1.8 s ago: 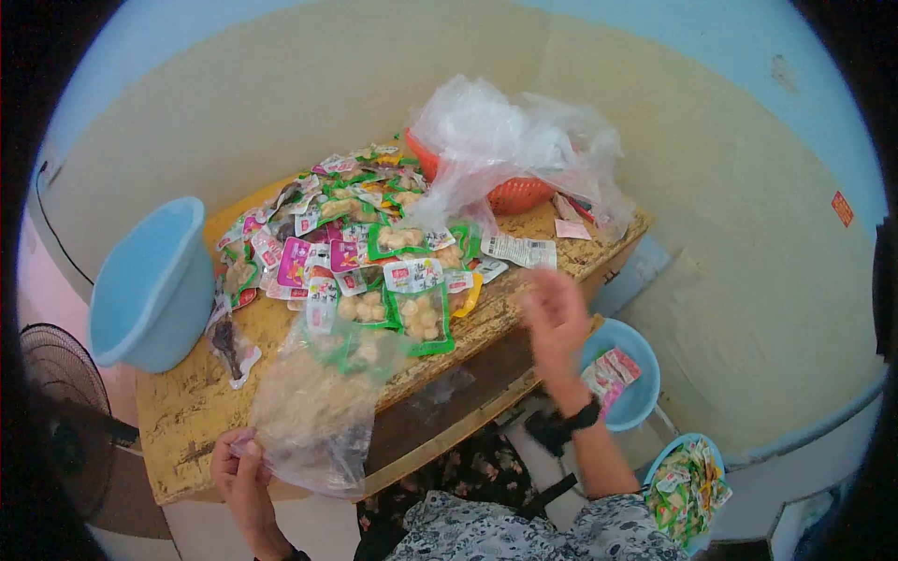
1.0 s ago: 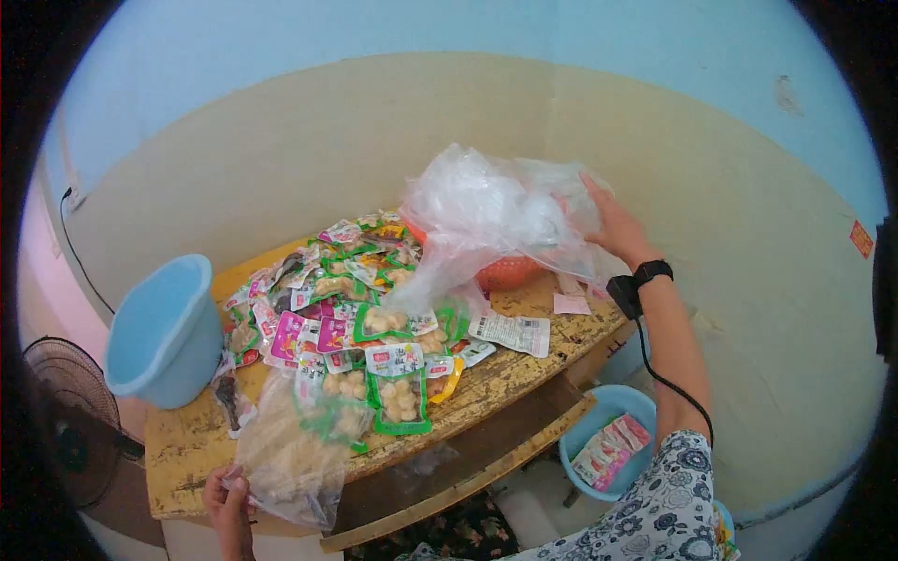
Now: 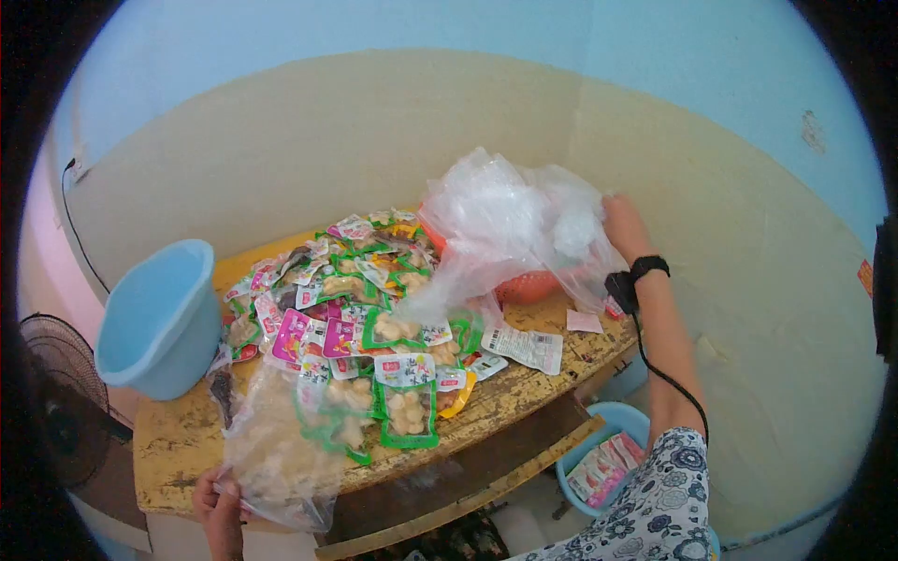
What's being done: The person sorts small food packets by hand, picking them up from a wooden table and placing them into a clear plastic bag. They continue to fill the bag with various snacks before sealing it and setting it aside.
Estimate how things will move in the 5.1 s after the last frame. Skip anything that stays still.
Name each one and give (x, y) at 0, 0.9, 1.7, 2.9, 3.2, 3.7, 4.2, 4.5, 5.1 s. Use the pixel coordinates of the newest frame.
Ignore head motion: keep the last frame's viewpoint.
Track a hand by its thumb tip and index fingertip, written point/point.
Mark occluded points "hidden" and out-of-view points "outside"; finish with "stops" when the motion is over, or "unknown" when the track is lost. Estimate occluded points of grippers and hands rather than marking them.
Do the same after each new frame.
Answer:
clear zip bag: (285, 449) (280, 445) (284, 453) (281, 468) (273, 474) (236, 507) (166, 478) (202, 459) (212, 477)
bundle of translucent plastic bags: (512, 227) (503, 222) (502, 228) (484, 229) stops
left hand: (232, 484)/(227, 471) (225, 486)/(222, 476) (230, 492)/(227, 481) (228, 486)/(224, 468) (222, 490)/(218, 470) (193, 507)/(190, 482) (129, 472)/(114, 446) (166, 443)/(165, 425) (210, 473)/(195, 452)
right hand: (606, 209)/(605, 206) (561, 228)/(571, 216) (605, 229)/(603, 218) (496, 382)/(486, 365) (360, 506)/(342, 493) (279, 510)/(228, 481) (169, 489)/(170, 479) (217, 500)/(217, 486) (249, 402)/(251, 388)

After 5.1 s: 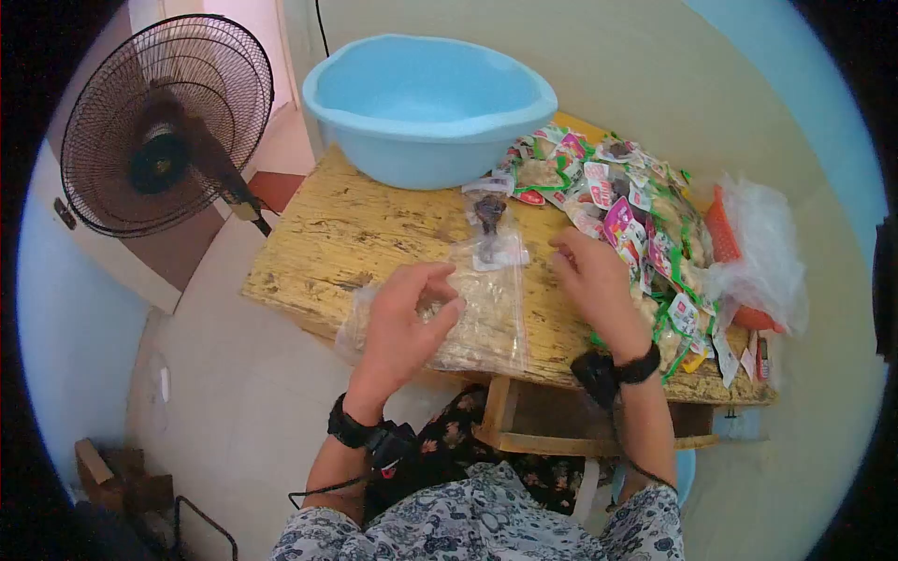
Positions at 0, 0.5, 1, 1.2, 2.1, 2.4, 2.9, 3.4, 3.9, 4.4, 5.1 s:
clear zip bag: (456, 311) (448, 306) (494, 309) (493, 312) (540, 321) (534, 322) (540, 336) (543, 325) (542, 325) (531, 324) (544, 346)
dark drumstick snack packet: (490, 220) (507, 230) (602, 337) (590, 344) (586, 354) (580, 349) (590, 359) (596, 371) (619, 369) (596, 374) (600, 377)
left hand: (455, 306)/(447, 271) (454, 316)/(452, 285) (511, 313)/(536, 278) (516, 334)/(527, 319) (562, 351)/(552, 354) (547, 349)/(544, 347) (582, 382)/(566, 360) (562, 357)/(556, 356) (557, 361)/(553, 361) (545, 350)/(545, 351) (580, 353)/(582, 348)
right hand: (554, 256)/(561, 242) (537, 259)/(551, 218) (641, 372)/(645, 365) (625, 380)/(636, 365) (623, 400)/(656, 373) (606, 399)/(625, 369) (621, 402)/(638, 379) (629, 408)/(647, 387) (647, 407)/(665, 390) (634, 408)/(652, 388) (647, 390)/(656, 366)

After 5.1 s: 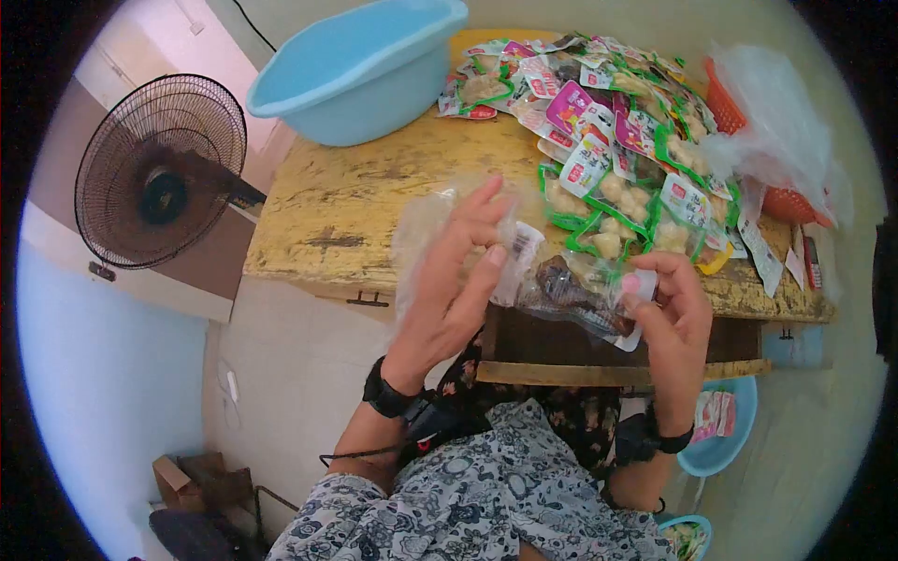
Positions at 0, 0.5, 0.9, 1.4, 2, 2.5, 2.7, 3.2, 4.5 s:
clear zip bag: (449, 250) (434, 238) (427, 244) (449, 239) (435, 236) (444, 252) (424, 245) (466, 240) (453, 237)
dark drumstick snack packet: (568, 285) (516, 255) (488, 275) (461, 272) (443, 265) (389, 256) (355, 251) (420, 228) (369, 252)
left hand: (501, 252)/(504, 246) (463, 243)/(471, 244) (457, 248)/(460, 256) (420, 239)/(440, 247) (409, 236)/(415, 227) (501, 308)/(500, 285) (499, 304)/(487, 272) (374, 257)/(336, 174) (353, 173)/(342, 141)
right hand: (629, 295)/(636, 262) (588, 273)/(602, 237) (556, 275)/(572, 240) (529, 276)/(555, 225) (504, 263)/(506, 255) (511, 250)/(514, 237) (492, 244)/(493, 231) (533, 222)/(535, 218) (519, 222)/(528, 195)

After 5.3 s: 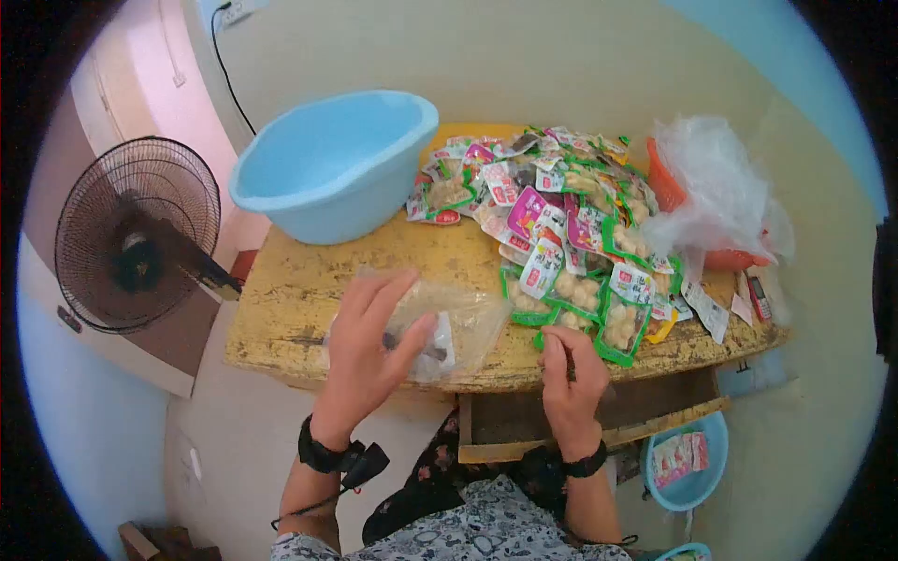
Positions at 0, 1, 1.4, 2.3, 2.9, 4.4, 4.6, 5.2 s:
clear zip bag: (428, 330) (446, 336) (446, 336) (415, 334) (449, 360) (458, 336) (472, 346) (486, 343)
dark drumstick snack packet: (400, 344) (426, 354) (426, 354) (426, 354) (422, 384) (425, 306) (467, 309) (467, 309)
dark drumstick snack packet: (521, 174) (495, 154) (556, 334) (550, 364) (475, 342) (458, 366) (446, 363) (446, 363)
left hand: (427, 321)/(413, 279) (438, 142)/(437, 145) (489, 345)/(494, 334) (474, 359)/(472, 351) (538, 393)/(547, 370) (435, 367)/(433, 329) (461, 282)/(454, 245) (530, 155)/(508, 151)
right hand: (547, 343)/(548, 332) (543, 354)/(542, 349) (650, 325)/(592, 308) (615, 376)/(619, 360) (546, 376)/(555, 352) (525, 357)/(528, 341) (554, 364)/(554, 353) (554, 368)/(555, 359)

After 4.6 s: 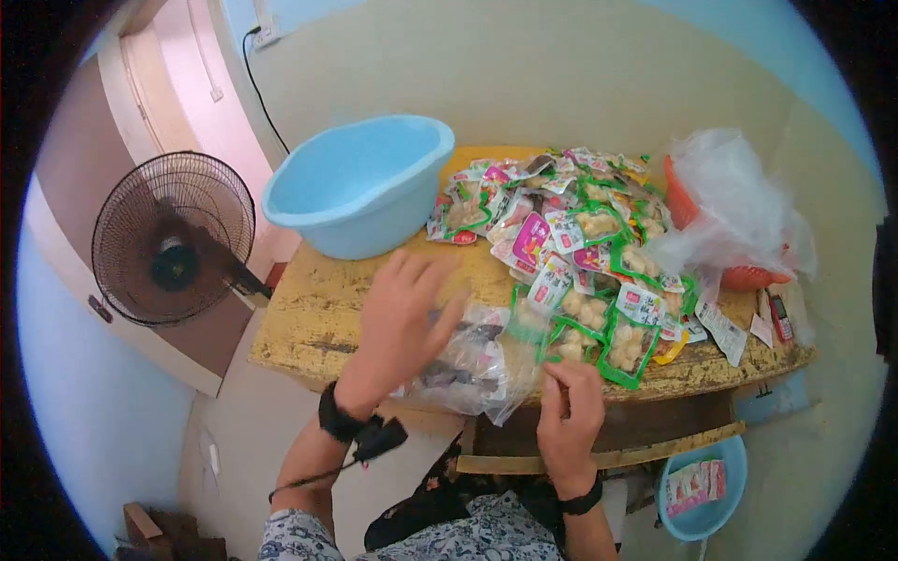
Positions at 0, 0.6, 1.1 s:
left hand: (460, 297)/(454, 263) (542, 176)/(522, 172) (478, 202)/(503, 198)

